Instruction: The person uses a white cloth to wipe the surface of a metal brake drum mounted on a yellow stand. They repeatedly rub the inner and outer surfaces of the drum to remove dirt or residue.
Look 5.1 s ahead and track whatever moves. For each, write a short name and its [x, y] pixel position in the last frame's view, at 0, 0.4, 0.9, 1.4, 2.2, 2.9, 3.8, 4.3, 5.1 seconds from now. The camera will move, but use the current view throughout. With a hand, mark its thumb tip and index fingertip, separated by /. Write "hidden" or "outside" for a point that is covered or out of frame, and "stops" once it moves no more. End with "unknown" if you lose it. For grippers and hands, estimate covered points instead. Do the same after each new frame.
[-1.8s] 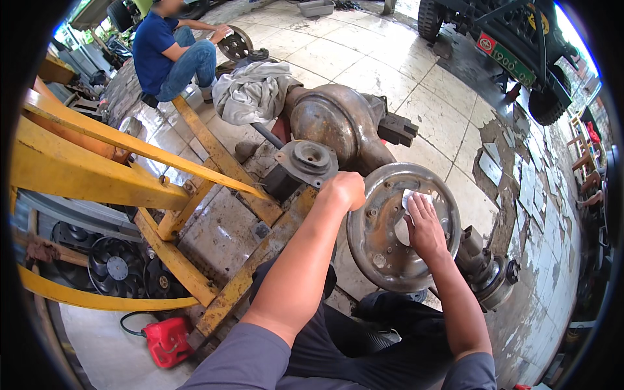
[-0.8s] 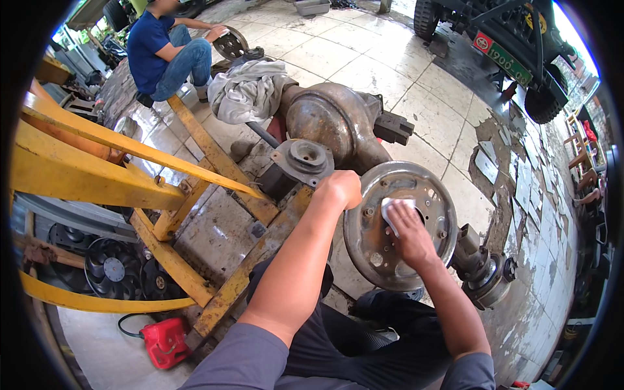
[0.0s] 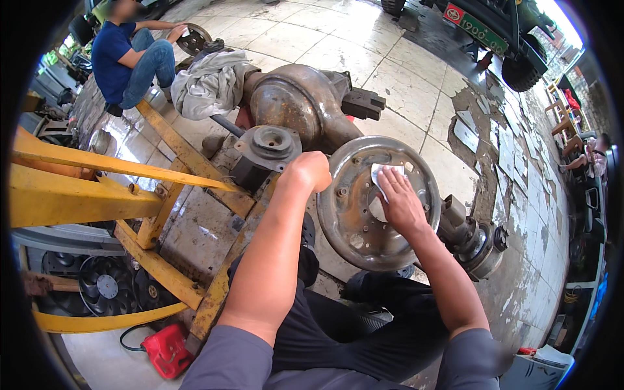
small white cloth: [383, 175] [395, 165] [374, 182] [373, 186] [384, 173] [364, 188] [384, 168] [385, 180] [382, 175]
right hand: [381, 198]/[376, 174] [393, 187]/[394, 164] [380, 201]/[373, 177] [376, 210]/[368, 185] [383, 196]/[378, 173] [369, 209]/[360, 186] [388, 185]/[387, 167] [383, 199]/[376, 178] [385, 196]/[375, 174]

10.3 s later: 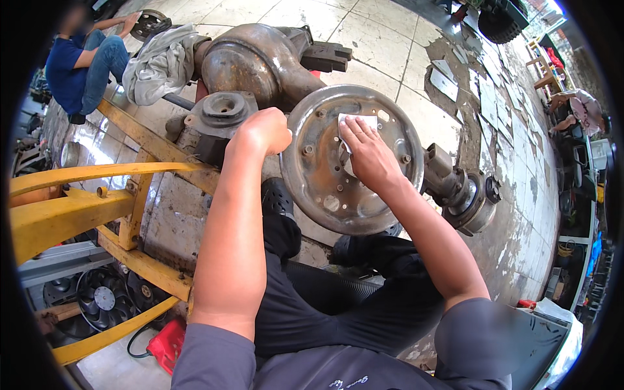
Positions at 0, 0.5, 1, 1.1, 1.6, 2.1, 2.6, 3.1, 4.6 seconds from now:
small white cloth: [355, 125] [356, 127] [358, 130] [357, 128] [355, 132] [356, 128] [357, 124] [355, 132] [382, 121]

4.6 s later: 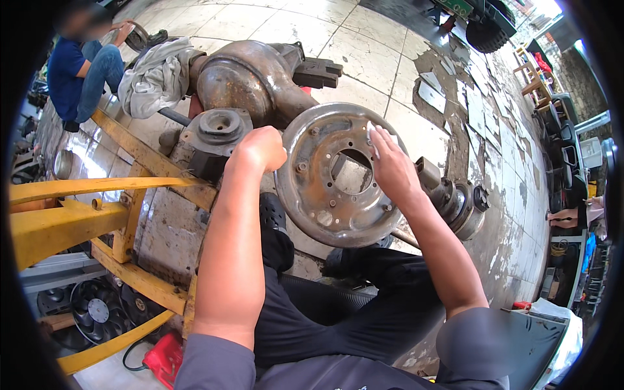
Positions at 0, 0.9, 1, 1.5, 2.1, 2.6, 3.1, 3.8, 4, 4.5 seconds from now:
small white cloth: [372, 135] [368, 130] [369, 129] [367, 130] [374, 126] [371, 125] [371, 125] [375, 115] [370, 134] [371, 125]
right hand: [376, 154]/[373, 134] [368, 145]/[361, 124] [368, 146]/[361, 126] [369, 147]/[361, 127] [370, 145]/[362, 125] [368, 145]/[360, 125] [369, 145]/[360, 124] [376, 132]/[373, 114] [371, 147]/[367, 129] [365, 145]/[360, 127]

